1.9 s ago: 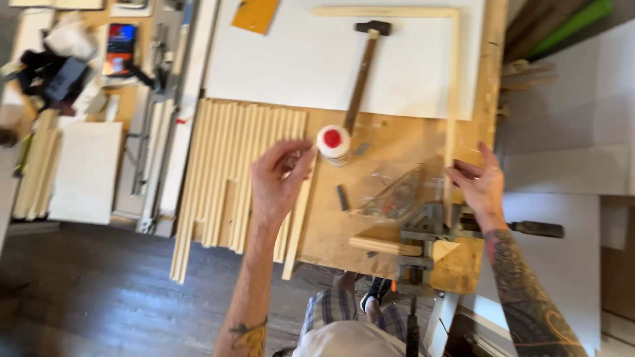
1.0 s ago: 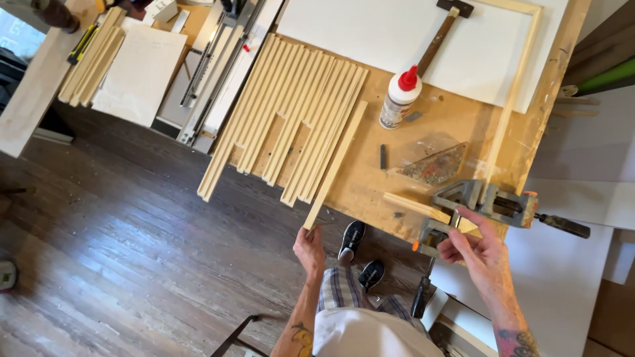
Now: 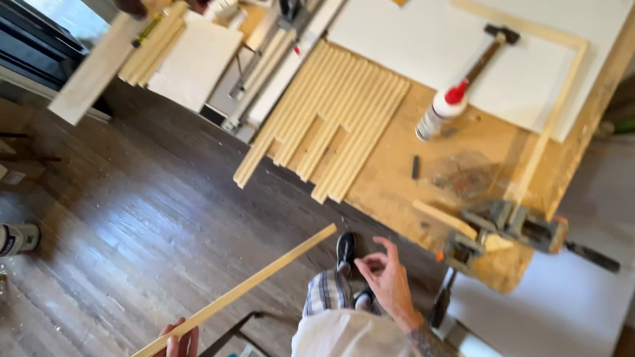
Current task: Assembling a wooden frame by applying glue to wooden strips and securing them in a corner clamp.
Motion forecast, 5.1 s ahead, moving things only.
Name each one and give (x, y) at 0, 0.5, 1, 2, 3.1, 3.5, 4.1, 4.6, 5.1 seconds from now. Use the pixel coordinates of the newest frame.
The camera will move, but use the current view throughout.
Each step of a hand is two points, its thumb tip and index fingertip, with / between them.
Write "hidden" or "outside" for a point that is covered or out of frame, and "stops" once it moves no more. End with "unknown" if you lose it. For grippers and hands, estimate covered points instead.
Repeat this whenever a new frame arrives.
L-shaped wooden frame piece: (228, 297) (299, 247) (295, 217) (241, 253) (239, 261) (244, 259) (249, 255) (249, 256) (232, 262)
white glue bottle with red nozzle: (442, 112) (442, 112) (442, 112) (581, 5) (524, 80) (520, 72) (537, 72) (522, 79) (432, 117)
left hand: (175, 332)/(176, 322) (248, 282)/(248, 276) (295, 251)/(275, 238) (305, 227)/(301, 200) (309, 240)/(308, 212) (317, 245)/(319, 217) (322, 245)/(325, 217) (322, 245)/(325, 218) (303, 250)/(304, 221)
right hand: (359, 261)/(376, 238) (379, 201)/(407, 184) (335, 177)/(366, 149) outside (536, 92)/(504, 40) (528, 78)/(495, 45) (541, 85)/(508, 47) (520, 104)/(510, 41) (435, 122)/(417, 90)

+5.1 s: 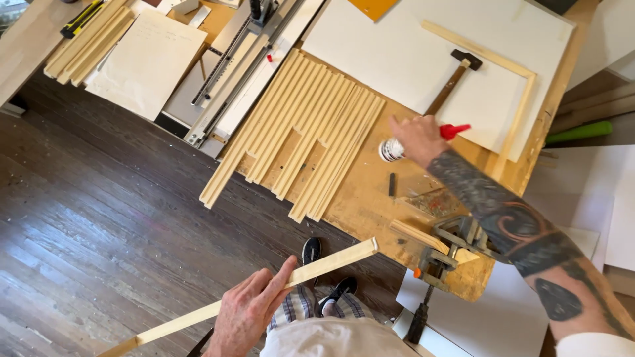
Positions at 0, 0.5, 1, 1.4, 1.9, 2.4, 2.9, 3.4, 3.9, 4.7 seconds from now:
L-shaped wooden frame piece: (210, 311) (208, 299) (221, 308) (234, 316) (241, 323) (243, 322) (243, 323) (241, 321) (243, 318) (245, 316)
left hand: (288, 287)/(290, 257) (287, 279)/(289, 248) (301, 291)/(307, 259) (311, 302)/(319, 269) (318, 310)/(327, 276) (321, 308)/(330, 276) (321, 307)/(330, 276) (321, 306)/(329, 274) stops
right hand: (411, 144)/(393, 112) (391, 147)/(384, 142) (457, 285)/(424, 253) (468, 314)/(436, 279) (506, 337)/(457, 286) outside/(461, 312) (547, 348)/(459, 292) (569, 352)/(463, 300) outside/(460, 309) outside/(456, 301)

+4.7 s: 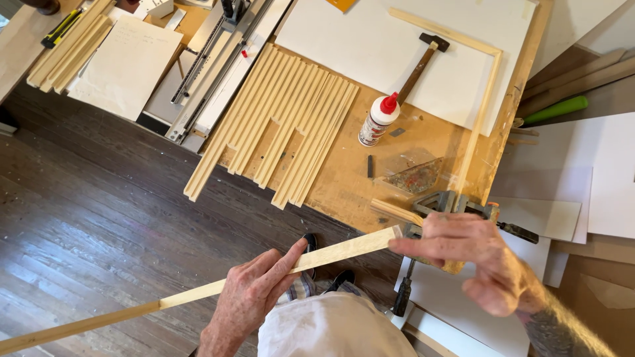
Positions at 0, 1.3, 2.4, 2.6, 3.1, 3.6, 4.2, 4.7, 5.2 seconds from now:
L-shaped wooden frame piece: (215, 288) (170, 312) (316, 208) (318, 207) (296, 220) (310, 197) (310, 188) stops
left hand: (293, 273)/(299, 241) outside (260, 256)/(258, 248) (270, 254)/(270, 246) (363, 192)/(346, 170) (377, 154)/(369, 141) stops
right hand: (475, 282)/(400, 247) (328, 209)/(342, 169) (360, 181)/(385, 138) (361, 175)/(385, 138) (353, 170)/(373, 141) (364, 177)/(384, 134) (409, 158)/(392, 123) (412, 171)/(407, 123) (406, 169)/(395, 125)

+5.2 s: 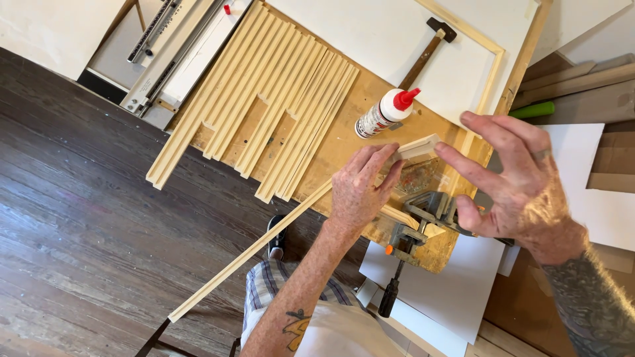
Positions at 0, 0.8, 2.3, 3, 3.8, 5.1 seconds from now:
right hand: (456, 198)/(442, 141) (439, 203)/(430, 137) (461, 203)/(450, 143) (574, 215)/(519, 180) (436, 196)/(426, 141) (457, 189)/(445, 134)

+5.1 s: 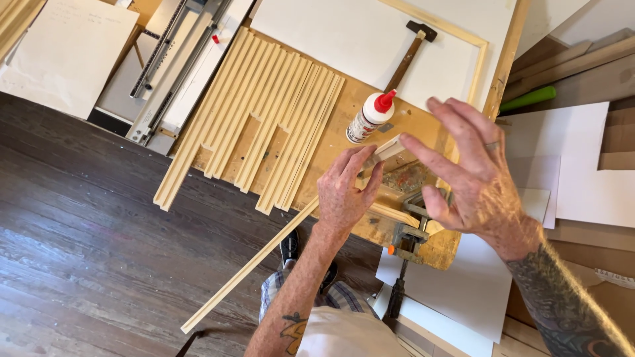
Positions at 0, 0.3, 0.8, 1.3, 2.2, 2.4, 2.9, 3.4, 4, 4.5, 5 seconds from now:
L-shaped wooden frame piece: (306, 211) (306, 212) (306, 215) (303, 227) (288, 253) (286, 253) (259, 259) (211, 188) (278, 170) (194, 38) (310, 195)
left hand: (381, 162)/(374, 146) (382, 162)/(375, 147) (383, 163)/(375, 145) (379, 164)/(369, 147) (371, 170)/(364, 156) (371, 172)/(363, 158) (370, 173)/(364, 160) (250, 134)/(199, 86) (258, 151)/(270, 139) (269, 167)/(240, 132) (302, 149)/(313, 154)
right hand: (425, 183)/(410, 132) (445, 172)/(419, 130) (486, 171)/(422, 142) (555, 256)/(508, 231) (445, 290)/(424, 292) (318, 282)/(318, 268) (233, 281)/(240, 250) (211, 251)/(219, 190) (325, 222)/(298, 169) outside (486, 317)/(491, 304)

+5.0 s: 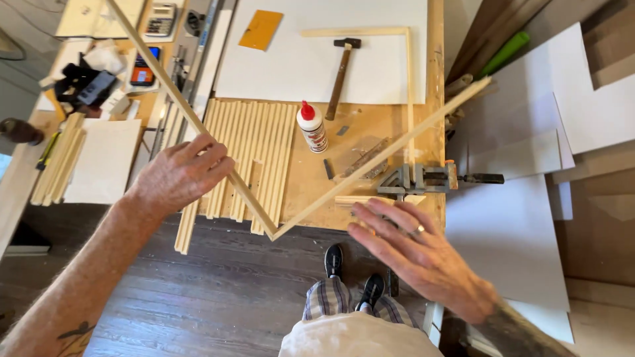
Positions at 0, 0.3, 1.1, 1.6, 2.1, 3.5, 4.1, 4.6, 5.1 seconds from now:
L-shaped wooden frame piece: (248, 198) (260, 189) (279, 155) (285, 161) stops
stained triangular plate: (369, 162) (369, 162) (369, 162) (369, 162) (369, 162) (369, 162) (389, 162) (392, 169) (395, 173)
left hand: (218, 164)/(224, 164) (238, 150)/(250, 151) (280, 137)/(274, 141) (285, 143)/(281, 147) (282, 145)/(277, 150) (308, 178)/(313, 169) (379, 163)/(378, 152) (380, 167)/(383, 155) (383, 174)/(386, 163)
right hand: (379, 245)/(355, 228) (342, 211)/(323, 192) (340, 181)/(318, 163) (338, 182)/(323, 170) (335, 182)/(324, 173) (424, 143)/(435, 135) (410, 146)/(419, 130) (410, 153)/(418, 135) (413, 155)/(418, 137)

